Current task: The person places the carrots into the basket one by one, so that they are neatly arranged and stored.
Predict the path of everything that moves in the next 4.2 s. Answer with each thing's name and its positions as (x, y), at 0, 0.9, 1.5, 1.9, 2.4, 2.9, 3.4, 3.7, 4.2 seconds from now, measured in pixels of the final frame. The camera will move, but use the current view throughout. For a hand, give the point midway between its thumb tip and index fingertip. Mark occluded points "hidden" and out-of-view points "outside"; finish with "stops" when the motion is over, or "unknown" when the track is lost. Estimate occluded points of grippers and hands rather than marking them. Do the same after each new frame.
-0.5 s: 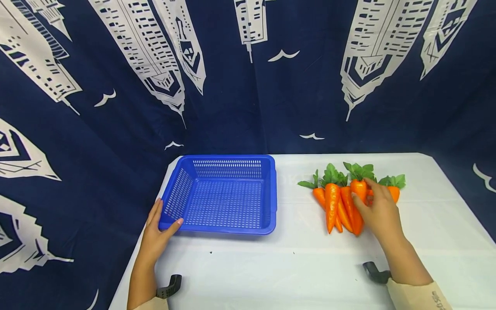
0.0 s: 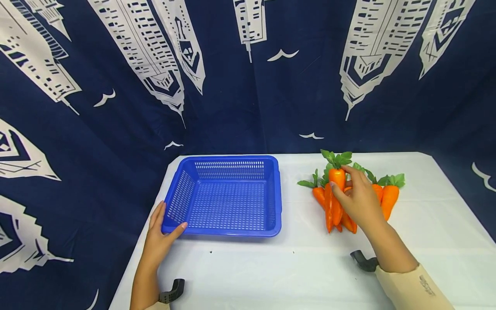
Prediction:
blue plastic basket: (224, 196) hidden hidden (236, 202) stops
orange carrot with green leaves: (337, 193) (278, 184) (247, 182) (239, 195) (236, 206) (238, 211) stops
right hand: (342, 175) (277, 167) (249, 167) (241, 183) (238, 196) (240, 200) (239, 195) (239, 186) (241, 167)

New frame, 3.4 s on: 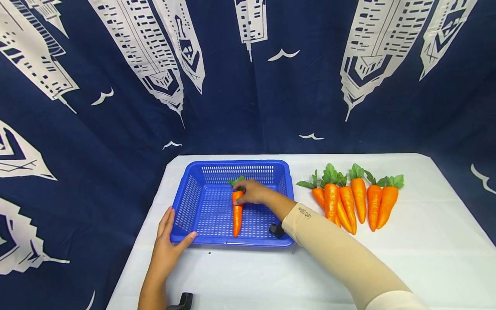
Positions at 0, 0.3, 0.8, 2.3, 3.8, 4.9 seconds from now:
orange carrot with green leaves: (331, 205) (331, 205) (331, 205) (331, 205) (332, 206) (320, 196)
right hand: (239, 196) (239, 187) (241, 168) (335, 169) (339, 186) (324, 171)

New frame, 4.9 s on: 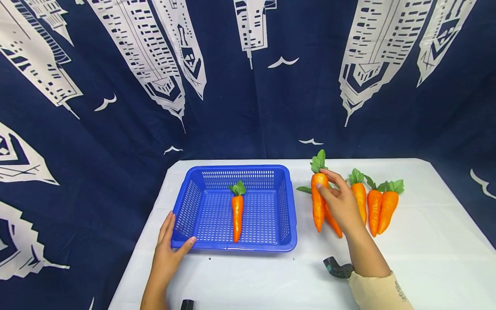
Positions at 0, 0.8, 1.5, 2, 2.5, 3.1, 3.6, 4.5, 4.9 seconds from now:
orange carrot with green leaves: (319, 200) (286, 186) (255, 185) (246, 197) (247, 210) (247, 216) stops
right hand: (324, 175) (289, 163) (259, 166) (249, 182) (250, 196) (251, 203) (251, 197) (259, 162) (274, 151)

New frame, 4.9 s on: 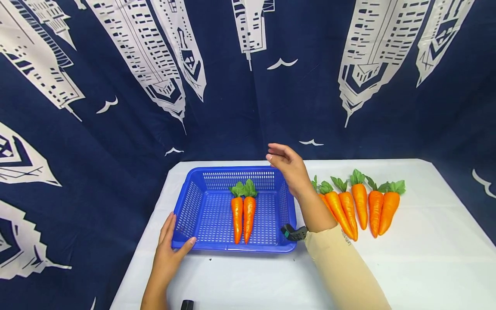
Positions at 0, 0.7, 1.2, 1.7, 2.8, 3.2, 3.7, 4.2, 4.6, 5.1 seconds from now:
orange carrot with green leaves: (328, 211) (328, 211) (328, 211) (328, 211) (324, 212) (321, 205) (307, 190) (288, 181) (266, 178) (241, 182)
right hand: (274, 152) (310, 162) (320, 179) (321, 191) (324, 194) (324, 186) (312, 168) (294, 159) (272, 157) (247, 166)

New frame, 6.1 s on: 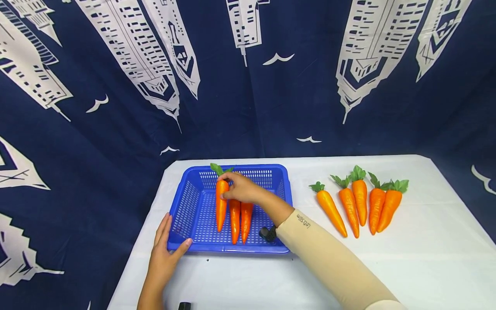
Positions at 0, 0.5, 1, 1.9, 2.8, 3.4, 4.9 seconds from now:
orange carrot with green leaves: (222, 203) (224, 209) (225, 217) (223, 220) stops
right hand: (225, 189) (226, 195) (226, 202) (227, 204) (226, 174) (252, 162) (326, 182)

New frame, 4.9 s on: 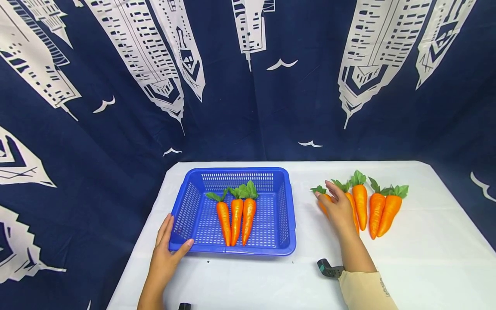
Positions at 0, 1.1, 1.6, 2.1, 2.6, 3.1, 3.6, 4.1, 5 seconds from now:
yellow-orange carrot with green leaves: (329, 209) (329, 210) (326, 211) (320, 204) (309, 197) (286, 186) (252, 180) (239, 190) (242, 207)
right hand: (327, 186) (330, 198) (328, 192) (327, 182) (312, 172) (288, 163) (260, 162) (242, 172) (244, 194)

